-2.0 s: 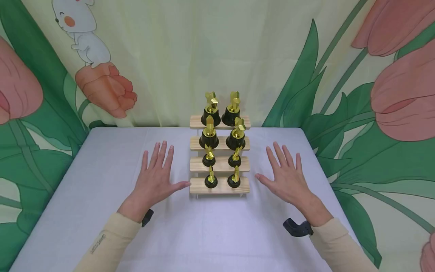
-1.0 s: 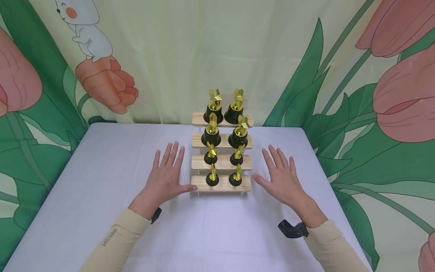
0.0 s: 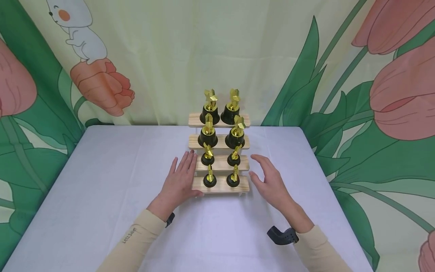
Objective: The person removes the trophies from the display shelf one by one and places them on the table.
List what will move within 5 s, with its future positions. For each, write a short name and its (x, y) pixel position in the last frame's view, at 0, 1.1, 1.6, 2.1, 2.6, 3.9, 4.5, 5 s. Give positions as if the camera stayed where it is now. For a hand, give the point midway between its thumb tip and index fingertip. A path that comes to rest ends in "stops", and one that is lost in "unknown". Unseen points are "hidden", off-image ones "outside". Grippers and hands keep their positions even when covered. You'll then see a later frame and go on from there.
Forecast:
small gold trophy with black base: (233, 178) (233, 178) (233, 178) (232, 179) (231, 182) (220, 198) (215, 206) (213, 210)
right hand: (253, 164) (237, 171) (236, 174) (236, 174) (234, 176) (225, 194) (219, 203) (216, 208)

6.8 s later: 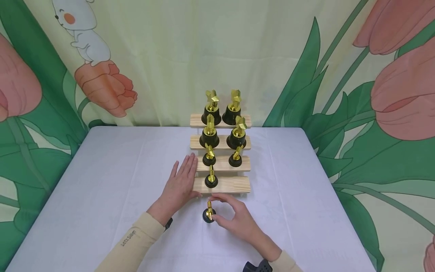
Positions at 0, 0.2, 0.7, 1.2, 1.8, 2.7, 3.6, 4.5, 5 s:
small gold trophy with black base: (211, 179) (211, 179) (211, 179) (211, 179) (212, 179) (212, 180) (218, 183) (227, 187) (232, 193)
right hand: (213, 207) (217, 201) (223, 189) (217, 179) (214, 176) (213, 176) (220, 179) (230, 182) (236, 187)

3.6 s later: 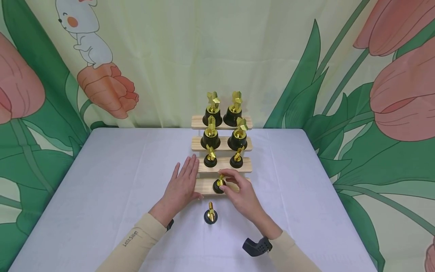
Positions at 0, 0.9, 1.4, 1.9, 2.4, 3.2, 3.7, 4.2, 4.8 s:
small gold trophy with black base: (220, 184) (229, 188) (233, 194) (236, 200) (236, 205) (234, 208) stops
right hand: (221, 180) (231, 184) (237, 188) (240, 194) (240, 201) (236, 208) (238, 207) (242, 198) (245, 181)

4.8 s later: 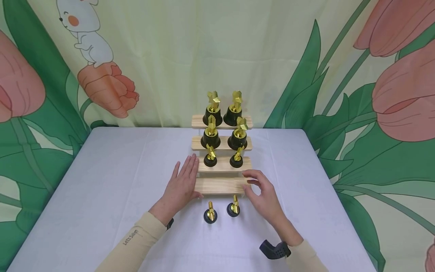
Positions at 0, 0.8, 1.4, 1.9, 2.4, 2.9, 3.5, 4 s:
right hand: (245, 181) (245, 160) (244, 153) (241, 153) (239, 153) (240, 155) (243, 155) (246, 154)

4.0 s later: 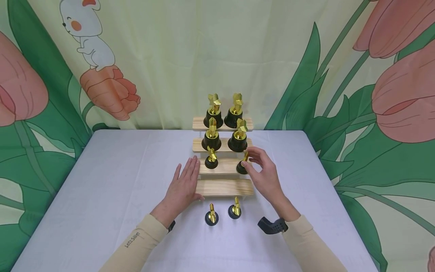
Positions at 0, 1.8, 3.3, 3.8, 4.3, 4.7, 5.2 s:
small gold trophy with black base: (243, 165) (265, 173) (264, 184) stops
right hand: (247, 156) (270, 162) (269, 175) (268, 177) stops

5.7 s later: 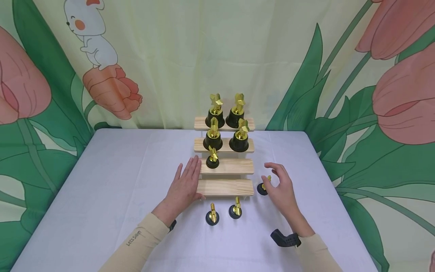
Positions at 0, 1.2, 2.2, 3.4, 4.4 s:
right hand: (266, 171) (249, 159) (229, 154) (216, 151) (215, 154)

